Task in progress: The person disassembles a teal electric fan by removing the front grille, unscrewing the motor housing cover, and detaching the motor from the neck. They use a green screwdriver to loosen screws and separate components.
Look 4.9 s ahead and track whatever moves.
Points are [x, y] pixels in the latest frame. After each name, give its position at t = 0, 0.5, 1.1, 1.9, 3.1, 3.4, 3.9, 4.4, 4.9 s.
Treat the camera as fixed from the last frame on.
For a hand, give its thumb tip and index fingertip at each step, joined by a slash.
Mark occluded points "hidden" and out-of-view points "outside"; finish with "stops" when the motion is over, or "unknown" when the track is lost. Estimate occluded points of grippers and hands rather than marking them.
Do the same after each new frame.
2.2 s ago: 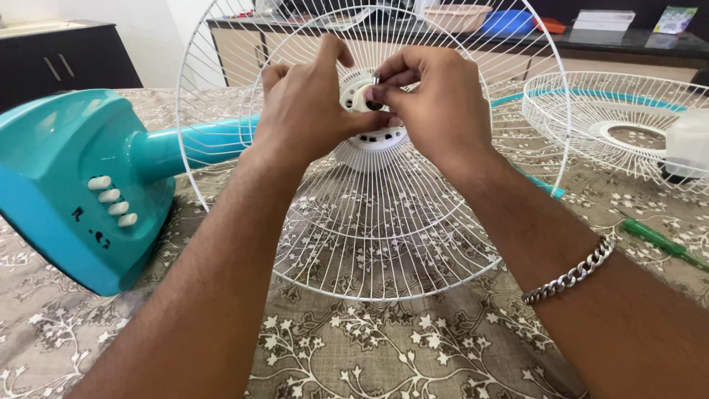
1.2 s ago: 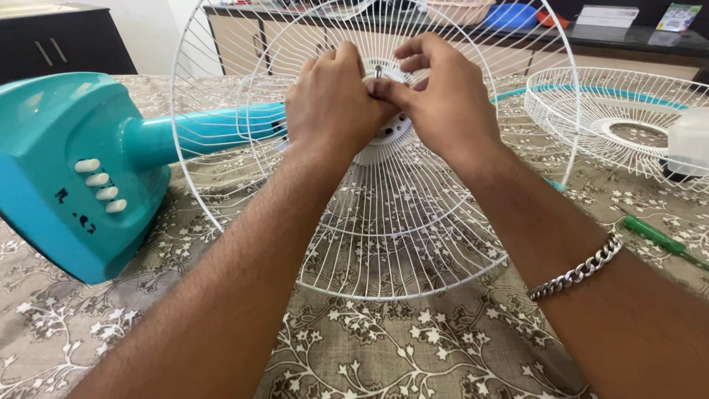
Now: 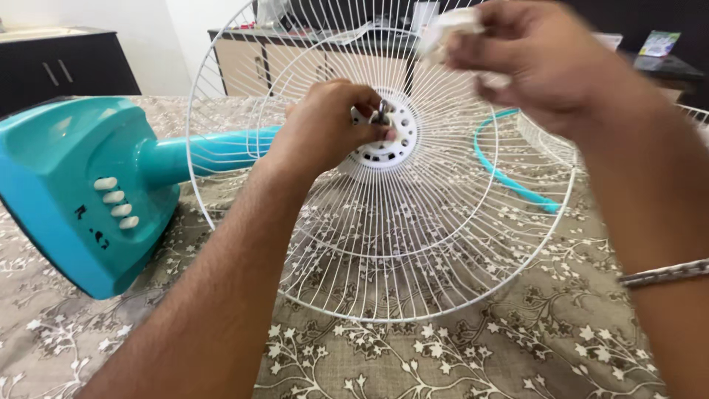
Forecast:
white wire rear fan grille: [379, 131] [382, 126] [385, 119] outside [667, 128] [663, 136] stops
white plastic lock nut: [452, 35] [638, 149] [582, 129] [582, 129] hidden hidden hidden hidden hidden
green screwdriver: [662, 260] [662, 260] [662, 260] [662, 260] [662, 260] [662, 260] [644, 237] [515, 138] [479, 149]
left hand: [394, 137]/[381, 112] [393, 123]/[381, 103] [391, 119]/[377, 38] unknown
right hand: [460, 39]/[458, 39] [680, 92]/[689, 97] [550, 161]/[516, 156] outside/[686, 87] [691, 150]/[680, 181] [621, 206]/[640, 211] [614, 232]/[622, 234] [461, 168]/[472, 144] [420, 169]/[453, 147]

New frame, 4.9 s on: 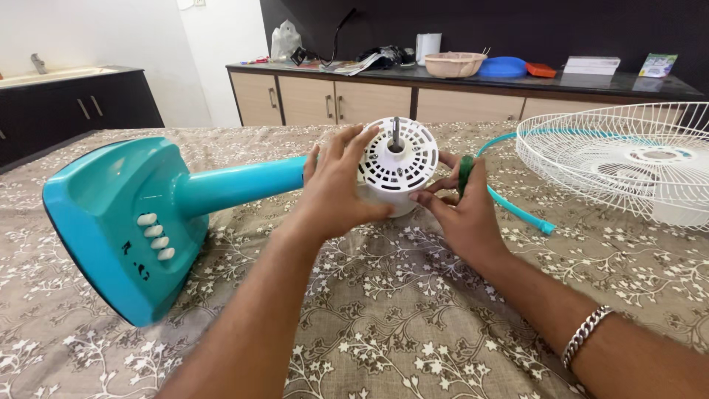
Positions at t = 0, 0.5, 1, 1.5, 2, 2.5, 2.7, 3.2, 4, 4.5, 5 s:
teal fan body with white motor: [208, 191] [209, 194] [209, 193] [205, 196] [204, 198] [201, 200] [201, 198] [203, 198] [205, 208] stops
green screwdriver: [464, 177] [474, 163] [468, 126] [453, 147] [446, 153] [438, 142] [424, 147] [410, 156] [425, 164] stops
small metal screw: [418, 154] [418, 154] [418, 154] [418, 154] [410, 168] [409, 168] [408, 170] [408, 176] [409, 185] stops
left hand: [387, 214]/[368, 124] [412, 218]/[350, 137] [409, 223]/[352, 140] [406, 219]/[349, 143] [408, 221]/[349, 146] [400, 222]/[349, 145] [399, 224]/[351, 145] [400, 222]/[350, 146] [401, 226]/[352, 149] stops
right hand: [418, 193]/[449, 172] [465, 165]/[450, 174] [472, 119]/[465, 117] [448, 143]/[450, 138] [438, 156]/[445, 148] [432, 149]/[443, 102] [409, 156]/[414, 115] [404, 158]/[396, 132] [422, 152]/[424, 135] [435, 152]/[427, 127] [430, 151]/[431, 129]

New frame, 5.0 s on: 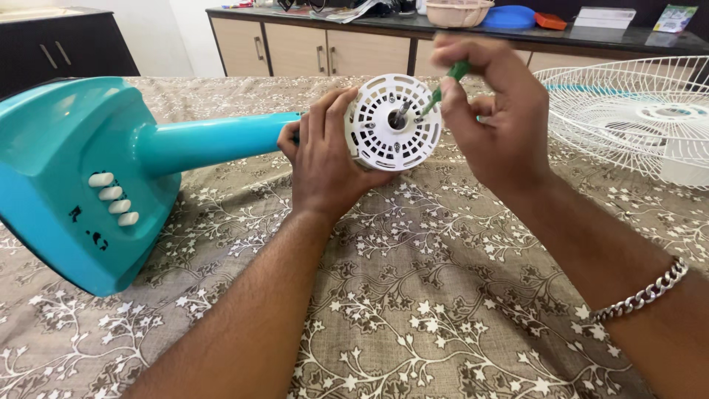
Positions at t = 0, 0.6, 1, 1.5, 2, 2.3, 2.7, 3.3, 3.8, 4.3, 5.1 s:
right hand: [440, 86]/[443, 59] [427, 88]/[431, 56] [433, 95]/[432, 67] [430, 92]/[425, 70] [422, 90]/[427, 62] [426, 96]/[428, 73] [436, 93]/[433, 71] [427, 83]/[430, 52] [440, 79]/[439, 49] [438, 91]/[432, 63] [447, 90]/[437, 65]

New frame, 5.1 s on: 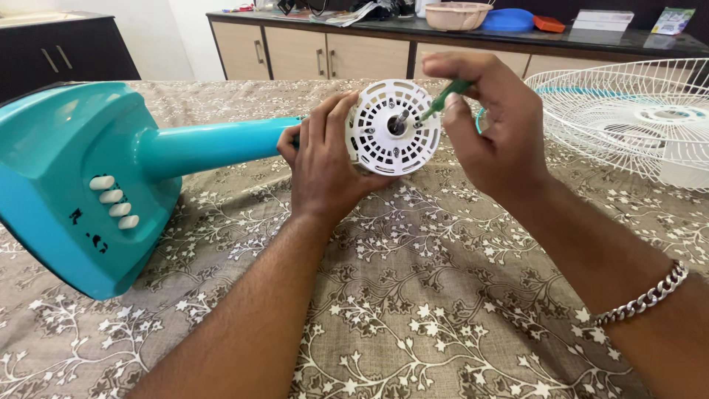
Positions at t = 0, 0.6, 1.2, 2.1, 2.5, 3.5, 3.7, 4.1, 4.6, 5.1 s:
green screwdriver: [444, 98] [443, 97] [454, 98] [517, 44] [450, 120] [450, 101] [493, 99] [516, 166] [501, 72] [459, 56]
small metal screw: [418, 124] [419, 124] [417, 125] [420, 126] [420, 125] [428, 114] [471, 115] hidden hidden hidden
right hand: [447, 95]/[436, 70] [428, 97]/[433, 81] [431, 104]/[447, 43] [483, 45]/[483, 37] [412, 138]/[422, 124] [431, 108]/[433, 109] [472, 120]/[481, 127] [502, 187]/[509, 184] [527, 28]/[509, 61] [463, 53]/[465, 37]

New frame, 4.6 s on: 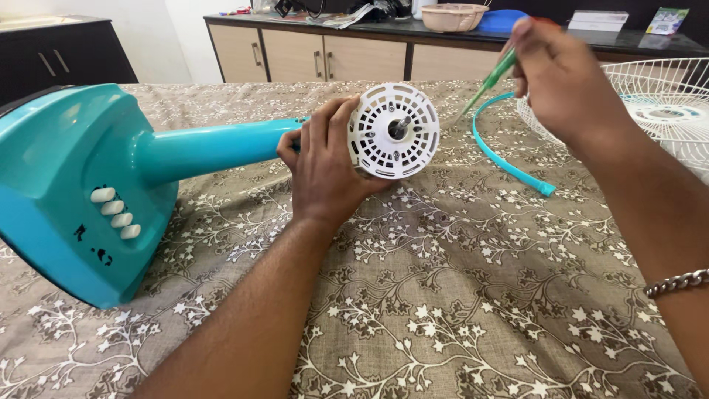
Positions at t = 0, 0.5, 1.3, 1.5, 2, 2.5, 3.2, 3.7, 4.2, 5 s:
green screwdriver: [495, 74] [453, 59] [438, 82] [436, 82] [422, 77] [415, 83] [415, 87] [415, 93] [414, 94] [405, 106]
right hand: [520, 31]/[503, 63] [457, 56]/[459, 41] [430, 85]/[445, 70] [424, 86]/[438, 69] [413, 86]/[411, 52] [404, 93]/[397, 58] [406, 86]/[396, 56] [403, 109]/[398, 72] [402, 110]/[402, 76] [407, 121]/[391, 86]

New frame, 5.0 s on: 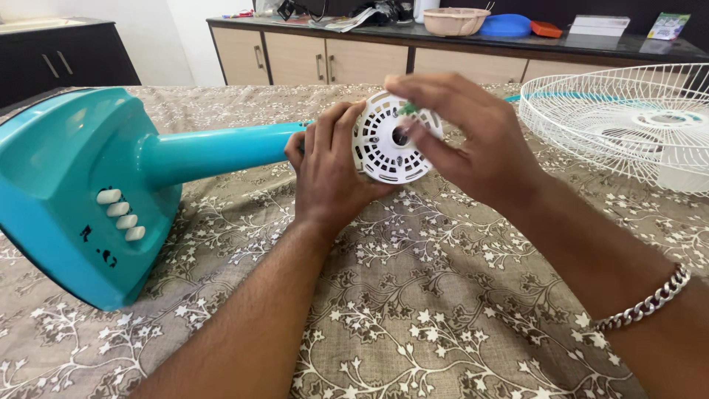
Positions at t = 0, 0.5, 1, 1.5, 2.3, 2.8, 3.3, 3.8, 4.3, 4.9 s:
green screwdriver: [408, 110] [412, 98] [461, 70] [439, 121] [416, 123] [413, 132] [420, 126] [413, 143] [423, 135] [418, 134]
left hand: [398, 194]/[359, 102] [400, 194]/[360, 102] [404, 178]/[336, 94] [404, 179]/[336, 95] [400, 185]/[338, 95] stops
right hand: [410, 124]/[394, 90] [414, 107]/[399, 75] [480, 56]/[483, 40] [448, 112]/[455, 95] [403, 137]/[411, 109] [402, 147]/[399, 111] [405, 135]/[400, 100] [389, 157]/[390, 128] [414, 142]/[410, 116] [406, 145]/[400, 115]

